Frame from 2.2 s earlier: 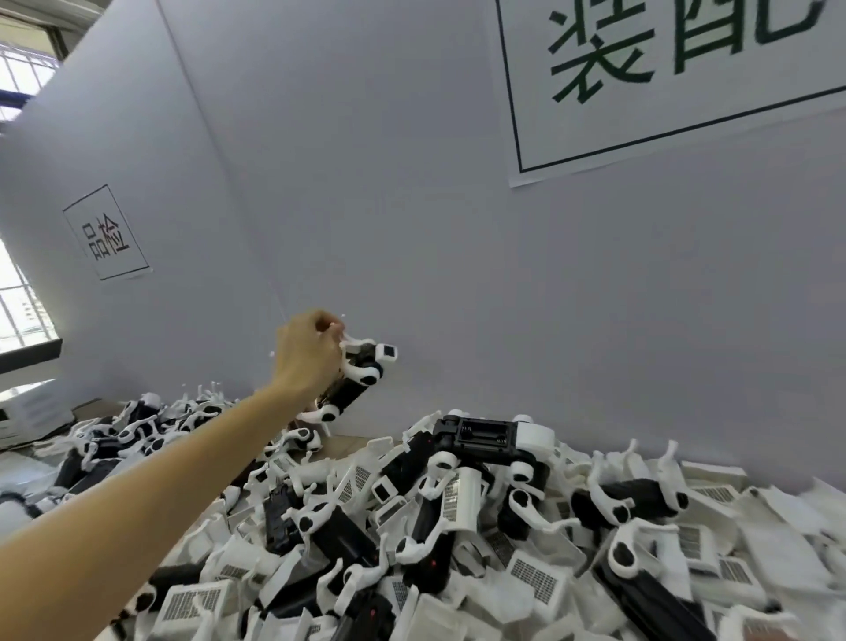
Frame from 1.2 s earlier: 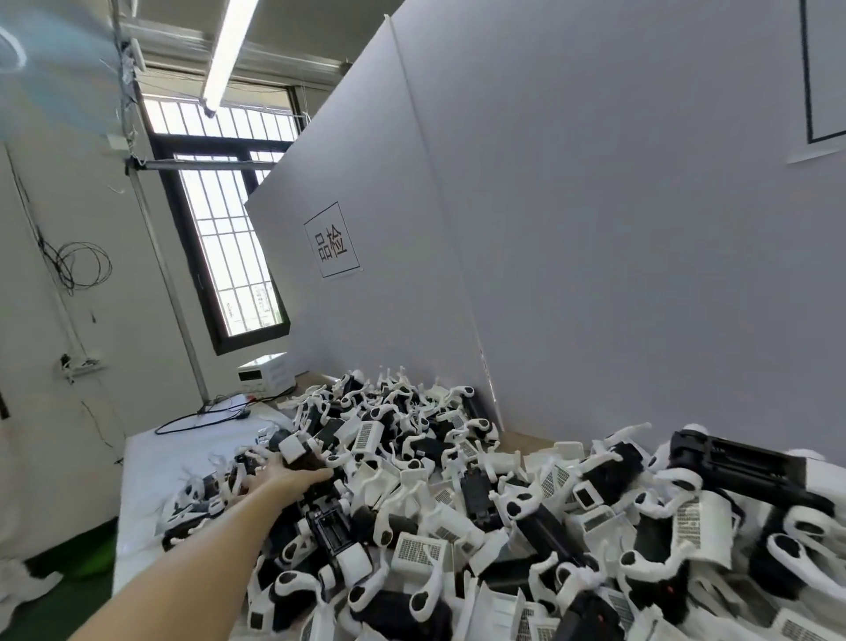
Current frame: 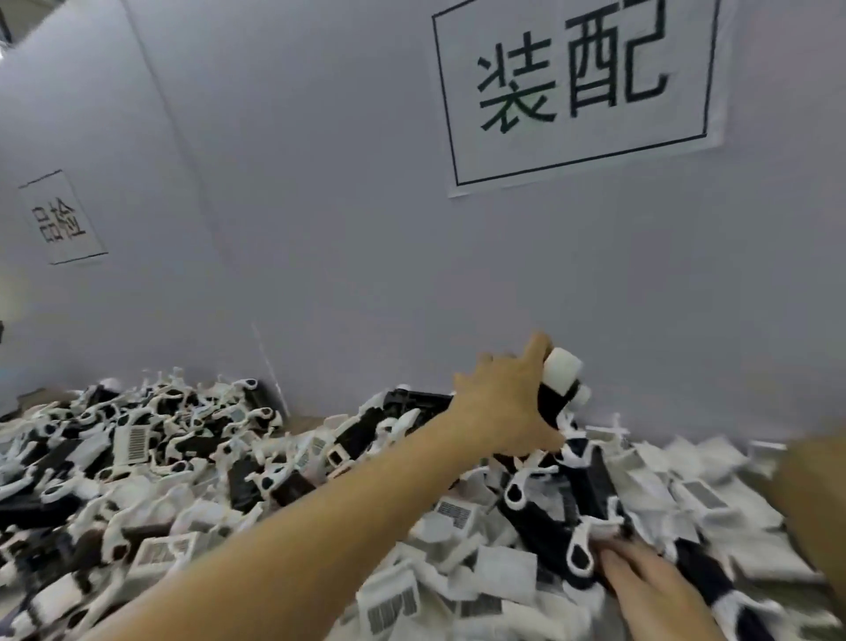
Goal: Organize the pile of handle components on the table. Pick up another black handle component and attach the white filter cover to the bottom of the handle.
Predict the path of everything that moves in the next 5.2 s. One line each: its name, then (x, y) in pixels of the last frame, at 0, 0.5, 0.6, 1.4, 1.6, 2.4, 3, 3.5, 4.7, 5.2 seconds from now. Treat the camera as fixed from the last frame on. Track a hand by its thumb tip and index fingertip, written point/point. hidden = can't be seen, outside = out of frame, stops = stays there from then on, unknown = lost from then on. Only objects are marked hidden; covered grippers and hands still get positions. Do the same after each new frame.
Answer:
black handle body with white arms: (718, 592) (718, 592) (718, 592) (718, 592) (718, 592) (718, 592) outside (766, 595) (548, 470) (552, 472)
white filter cover with grille: hidden hidden hidden outside (550, 443) hidden hidden hidden hidden hidden

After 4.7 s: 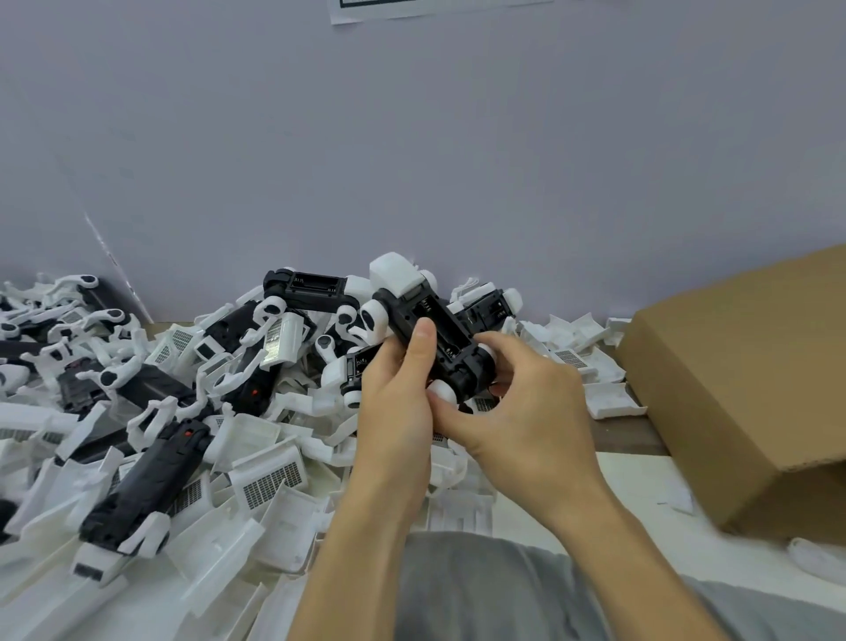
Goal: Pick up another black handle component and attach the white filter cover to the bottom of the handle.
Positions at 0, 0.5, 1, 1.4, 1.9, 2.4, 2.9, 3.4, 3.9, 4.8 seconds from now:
black handle body with white arms: (431, 333) (434, 335) (521, 352) (522, 350) (396, 326) (349, 346) (422, 328) (434, 339) (488, 370) (468, 364)
left hand: (424, 318)/(453, 320) (434, 330)/(447, 307) (495, 390)/(537, 361) (514, 381)/(516, 355) (364, 309)/(403, 308) (365, 311)/(379, 327) (401, 325)/(439, 312) (425, 323)/(454, 327) (476, 345)/(502, 352) (458, 346)/(481, 350)
right hand: (421, 388)/(448, 362) (425, 407)/(432, 373) (489, 335)/(516, 308) (494, 322)/(515, 322) (564, 293)/(546, 276) (517, 354)/(491, 361) (453, 390)/(435, 364) (452, 384)/(425, 362) (488, 424)/(464, 380) (478, 415)/(461, 371)

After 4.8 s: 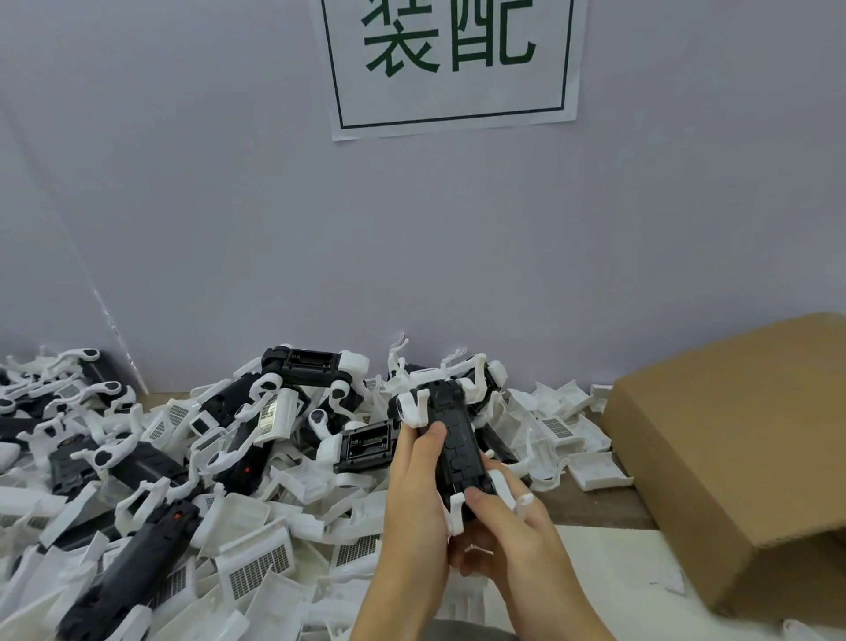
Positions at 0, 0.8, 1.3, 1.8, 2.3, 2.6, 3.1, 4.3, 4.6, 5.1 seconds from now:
black handle body with white arms: (455, 440) (450, 441) (450, 443) (451, 442) (433, 423) (459, 421) (517, 426) (455, 426) (448, 427) (464, 427)
left hand: (443, 425)/(464, 428) (444, 427)/(462, 435) (440, 430)/(462, 430) (440, 427)/(464, 433) (445, 418)/(464, 413) (514, 426)/(485, 423) (522, 455)/(537, 408) (445, 412)/(470, 399) (440, 409)/(467, 399) (464, 420)/(480, 406)
right hand: (462, 494)/(445, 450) (449, 498)/(445, 451) (457, 518)/(444, 456) (449, 495)/(450, 451) (525, 452)/(516, 420) (518, 427)/(489, 426) (534, 423)/(516, 413) (480, 528)/(520, 569) (513, 490)/(509, 510) (532, 430)/(532, 407)

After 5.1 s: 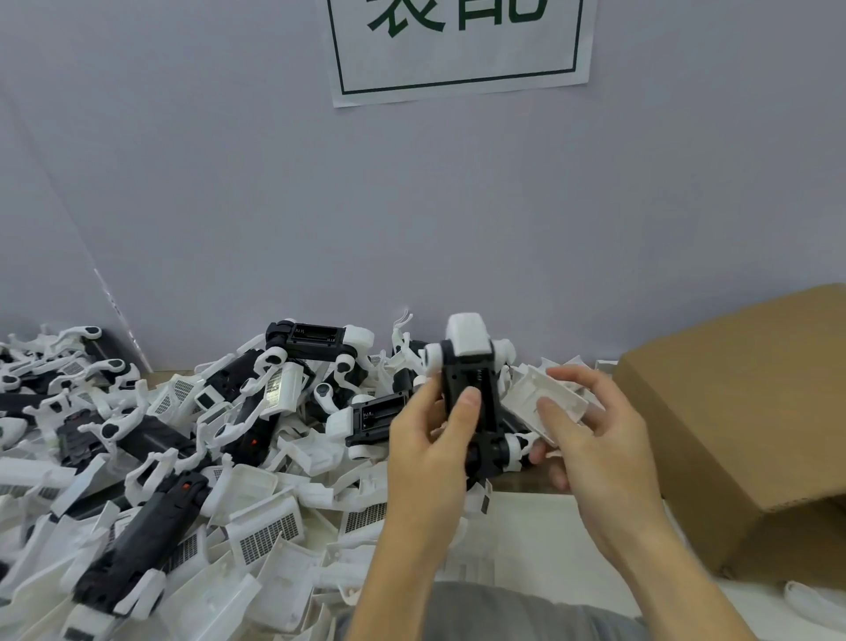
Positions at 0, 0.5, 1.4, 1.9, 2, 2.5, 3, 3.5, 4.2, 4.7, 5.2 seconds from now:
black handle body with white arms: (472, 397) (472, 399) (484, 399) (473, 403) (474, 404) (486, 412) (495, 416) (500, 414) (490, 398) (544, 365) (558, 420)
white filter cover with grille: (542, 403) (528, 390) (500, 405) (475, 403) (475, 404) (486, 414) (495, 419) (500, 415) (490, 396) (544, 353) hidden
left hand: (472, 390)/(488, 376) (473, 390)/(491, 384) (478, 387)/(519, 377) (466, 379)/(493, 374) (464, 378)/(495, 382) (470, 374)/(504, 417) (480, 379)/(513, 418) (484, 383)/(521, 415) (481, 391)/(503, 376) (464, 369)/(500, 375) (536, 390)/(529, 347)
right hand: (540, 400)/(541, 376) (512, 411)/(509, 373) (482, 393)/(503, 430) (482, 379)/(468, 399) (486, 383)/(467, 398) (499, 374)/(459, 403) (505, 376)/(469, 413) (512, 375)/(474, 406) (506, 389)/(476, 384) (552, 374)/(551, 357) (585, 412)/(543, 419)

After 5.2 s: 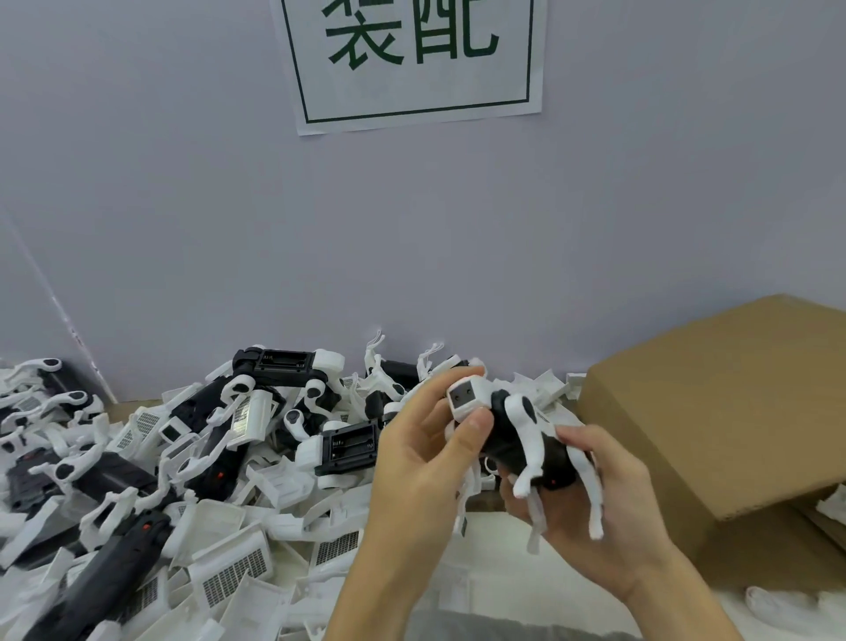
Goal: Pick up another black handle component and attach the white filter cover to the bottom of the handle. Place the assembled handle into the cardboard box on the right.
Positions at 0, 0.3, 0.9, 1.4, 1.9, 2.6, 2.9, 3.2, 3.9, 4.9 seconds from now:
black handle body with white arms: (520, 440) (486, 441) (758, 281) hidden hidden hidden hidden hidden hidden hidden
black handle body with white arms: hidden (453, 382) (453, 382) (453, 382) (453, 392) (439, 366) (437, 395) (470, 398) (492, 404) (551, 418)
left hand: (495, 413)/(489, 370) (435, 411)/(451, 397) (447, 418)/(479, 411) (483, 442)/(512, 440) (466, 402)/(439, 403) (467, 365)/(461, 362) (469, 391)/(459, 391) (444, 381)/(474, 375) (485, 386)/(501, 382) (521, 439)/(557, 420)
right hand: (547, 431)/(508, 439) (513, 471)/(490, 442) (766, 304)/(746, 290) (620, 391)/(595, 383) (543, 489)/(517, 476) (542, 484)/(514, 475) (513, 459)/(487, 458) (501, 450)/(479, 407) (471, 452)/(473, 432) (520, 391)/(553, 370)

